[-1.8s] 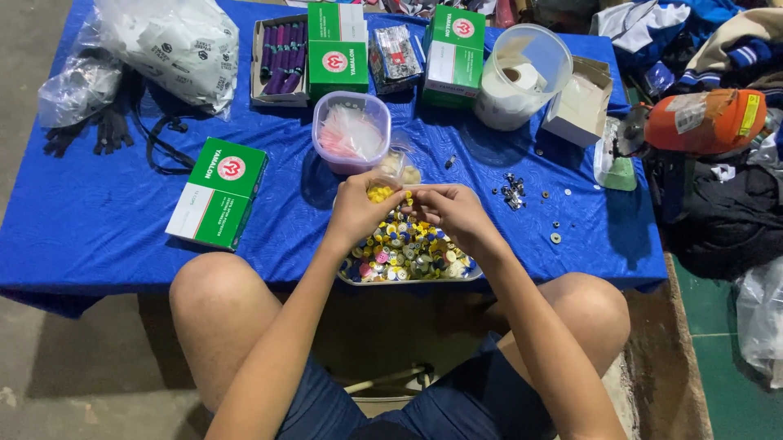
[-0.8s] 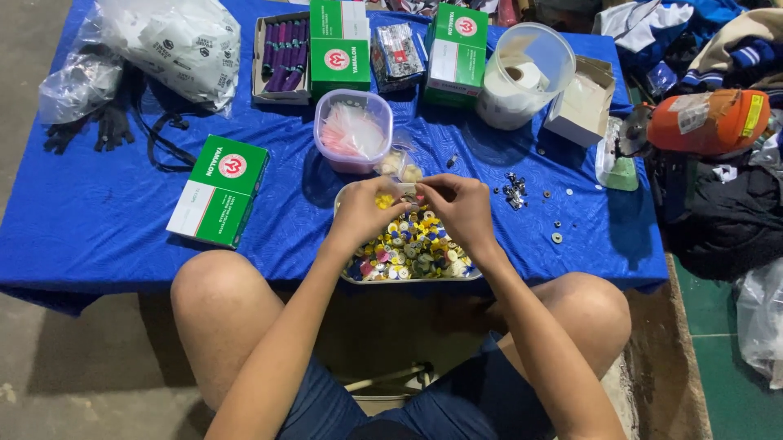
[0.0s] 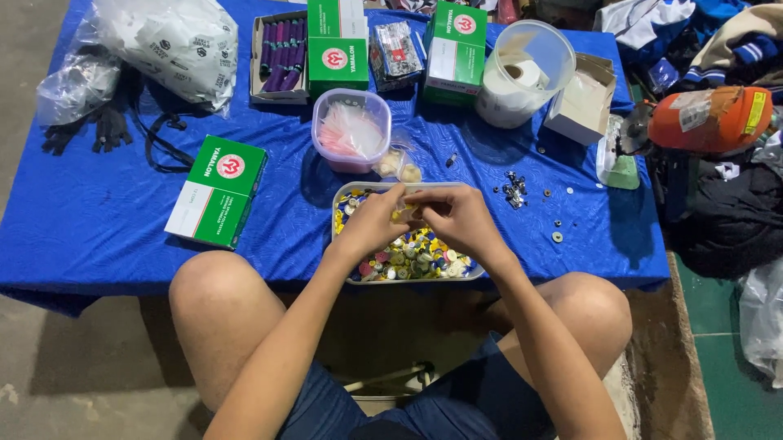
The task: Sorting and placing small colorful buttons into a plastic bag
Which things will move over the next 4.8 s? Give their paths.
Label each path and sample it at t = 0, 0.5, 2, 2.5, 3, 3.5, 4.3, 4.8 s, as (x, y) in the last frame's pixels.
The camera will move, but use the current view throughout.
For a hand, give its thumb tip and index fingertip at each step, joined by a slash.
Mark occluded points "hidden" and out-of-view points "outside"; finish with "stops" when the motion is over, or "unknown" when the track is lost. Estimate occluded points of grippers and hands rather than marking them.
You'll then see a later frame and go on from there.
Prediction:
small clear plastic bag of yellow buttons: (403, 211) (387, 182) (384, 215) (382, 201) (381, 201) (386, 204) (384, 190) (392, 204)
handful of yellow and blue buttons: hidden hidden hidden hidden hidden (414, 210) (430, 204) (431, 203)
left hand: (411, 229)/(406, 209) (408, 193)/(400, 180) (392, 226)/(380, 206) (398, 209)/(395, 202) (398, 208)/(400, 200) (405, 211)/(415, 193) (406, 181)/(411, 169) (414, 206)/(417, 197)
right hand: (420, 208)/(400, 196) (440, 194)/(415, 181) (410, 230)/(388, 222) (402, 213)/(398, 204) (422, 215)/(406, 205) (416, 210)/(399, 201) (432, 176)/(419, 188) (445, 173)/(413, 177)

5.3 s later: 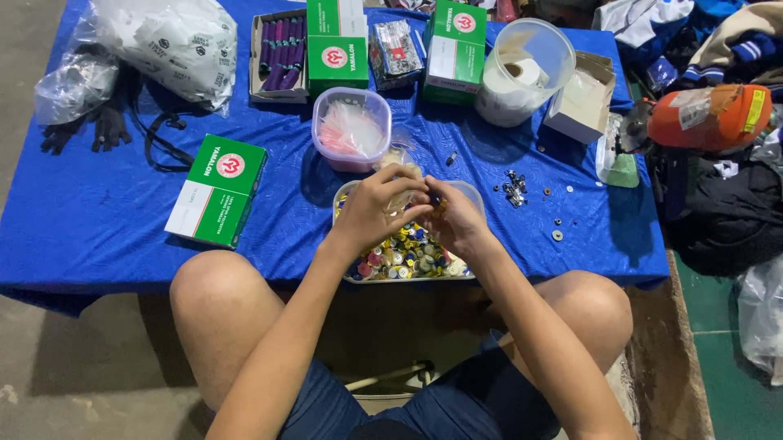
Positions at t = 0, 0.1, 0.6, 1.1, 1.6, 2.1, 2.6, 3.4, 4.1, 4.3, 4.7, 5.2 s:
left hand: (427, 205)/(429, 192) (431, 199)/(431, 187) (428, 197)/(427, 186) (425, 203)/(426, 199) (420, 190)/(419, 188) (418, 188)/(418, 189) (419, 187)/(417, 183) (419, 208)/(419, 196) (418, 194)/(420, 195) (414, 206)/(421, 198) (415, 191)/(419, 189) (417, 209)/(417, 202)
right hand: (430, 178)/(418, 186) (437, 173)/(424, 185) (445, 178)/(423, 154) (457, 168)/(410, 164) (461, 167)/(416, 164) (458, 167)/(411, 168) (457, 167)/(409, 168) (453, 169)/(410, 167) (456, 167)/(411, 167) (456, 166)/(413, 168) (460, 167)/(415, 168) (451, 167)/(408, 170)

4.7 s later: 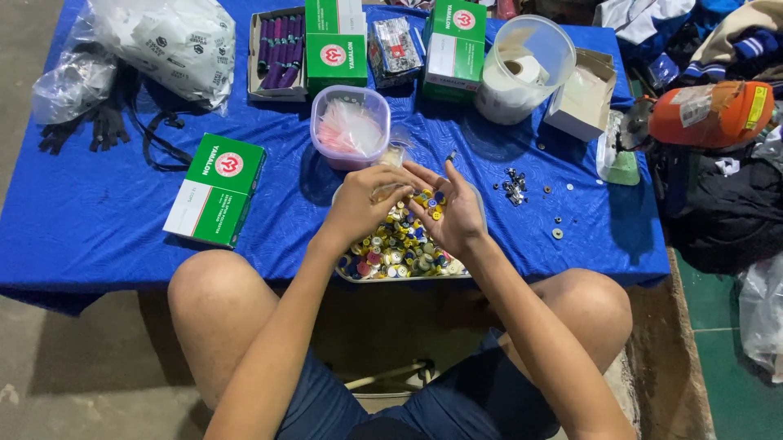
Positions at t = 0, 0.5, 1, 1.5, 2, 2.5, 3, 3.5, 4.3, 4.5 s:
small clear plastic bag of yellow buttons: (384, 194) (393, 203) (393, 204) (397, 209) (398, 214) (400, 214) (404, 214) (399, 212) (399, 213) (404, 216)
left hand: (412, 189)/(416, 186) (415, 207)/(414, 200) (415, 206)/(418, 199) (420, 213)/(426, 205) (412, 212)/(425, 207) (420, 216)/(425, 209) (418, 210)/(426, 208) (423, 211)/(427, 202) (422, 218)/(427, 208) (421, 220)/(426, 214)
right hand: (457, 164)/(412, 165) (448, 164)/(406, 168) (447, 165)/(405, 168) (454, 164)/(410, 165) (446, 165)/(399, 167) (451, 167)/(405, 168) (449, 162)/(400, 164) (444, 174)/(407, 181) (447, 170)/(403, 176) (444, 167)/(399, 170)

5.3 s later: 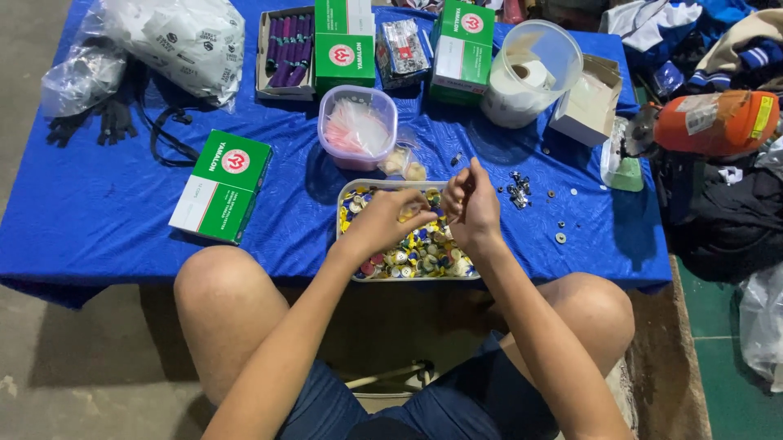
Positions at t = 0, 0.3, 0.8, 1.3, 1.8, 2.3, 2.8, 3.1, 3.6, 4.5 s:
small clear plastic bag of yellow buttons: (410, 211) (421, 221) (420, 216) (422, 216) (419, 216) (418, 217) (409, 195) (398, 191) (409, 193) (391, 186)
handful of yellow and blue buttons: (450, 199) (456, 195) (438, 200) (433, 205) hidden hidden hidden hidden hidden hidden
left hand: (432, 214)/(429, 209) (443, 237)/(431, 225) (443, 226)/(426, 214) (435, 221)/(417, 227) (422, 231)/(419, 231) (445, 231)/(439, 217) (442, 199)/(435, 191) (431, 178)/(418, 183) (432, 203)/(429, 191) (416, 189)/(412, 189)
right hand: (476, 157)/(459, 180) (483, 156)/(450, 170) (465, 161)/(415, 163) (450, 167)/(423, 140) (444, 179)/(424, 138) (447, 193)/(415, 141) (481, 158)/(447, 166) (470, 159)/(442, 173) (406, 206)/(414, 197) (431, 177)/(434, 179)

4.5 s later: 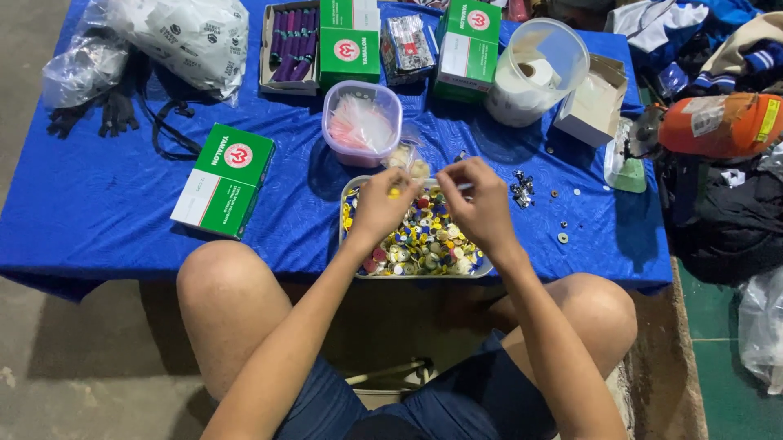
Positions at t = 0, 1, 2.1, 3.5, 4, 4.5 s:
left hand: (422, 187)/(418, 187) (420, 190)/(408, 191) (431, 202)/(429, 180) (417, 197)/(409, 200) stops
right hand: (437, 176)/(440, 177) (418, 220)/(413, 211) (426, 186)/(413, 174) (421, 244)/(418, 243) (421, 229)/(418, 227) (421, 241)/(416, 235)

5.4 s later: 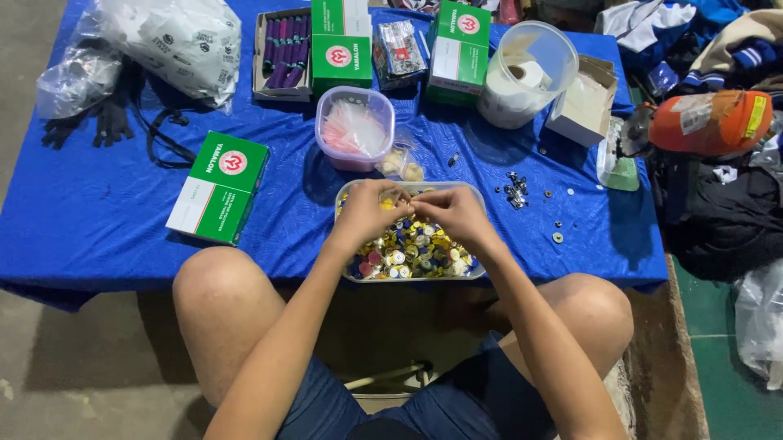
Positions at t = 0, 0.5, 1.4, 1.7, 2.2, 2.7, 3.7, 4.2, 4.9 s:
small clear plastic bag of yellow buttons: (389, 200) (382, 192) (383, 190) (383, 190) (395, 203) (401, 205) (386, 188) (376, 174) (401, 198)
left hand: (405, 204)/(410, 201) (411, 192)/(410, 183) (406, 187)/(410, 178) (407, 191)/(408, 174) (416, 209)/(414, 197) (415, 213)/(415, 200) (399, 156)/(397, 163) (401, 153)/(402, 175) (423, 204)/(421, 183)
right hand: (411, 207)/(410, 200) (413, 193)/(409, 188) (413, 187)/(411, 185) (413, 188)/(412, 184) (406, 197)/(398, 187) (425, 188)/(417, 174) (429, 205)/(422, 200) (416, 228)/(412, 225) (418, 188)/(413, 178)

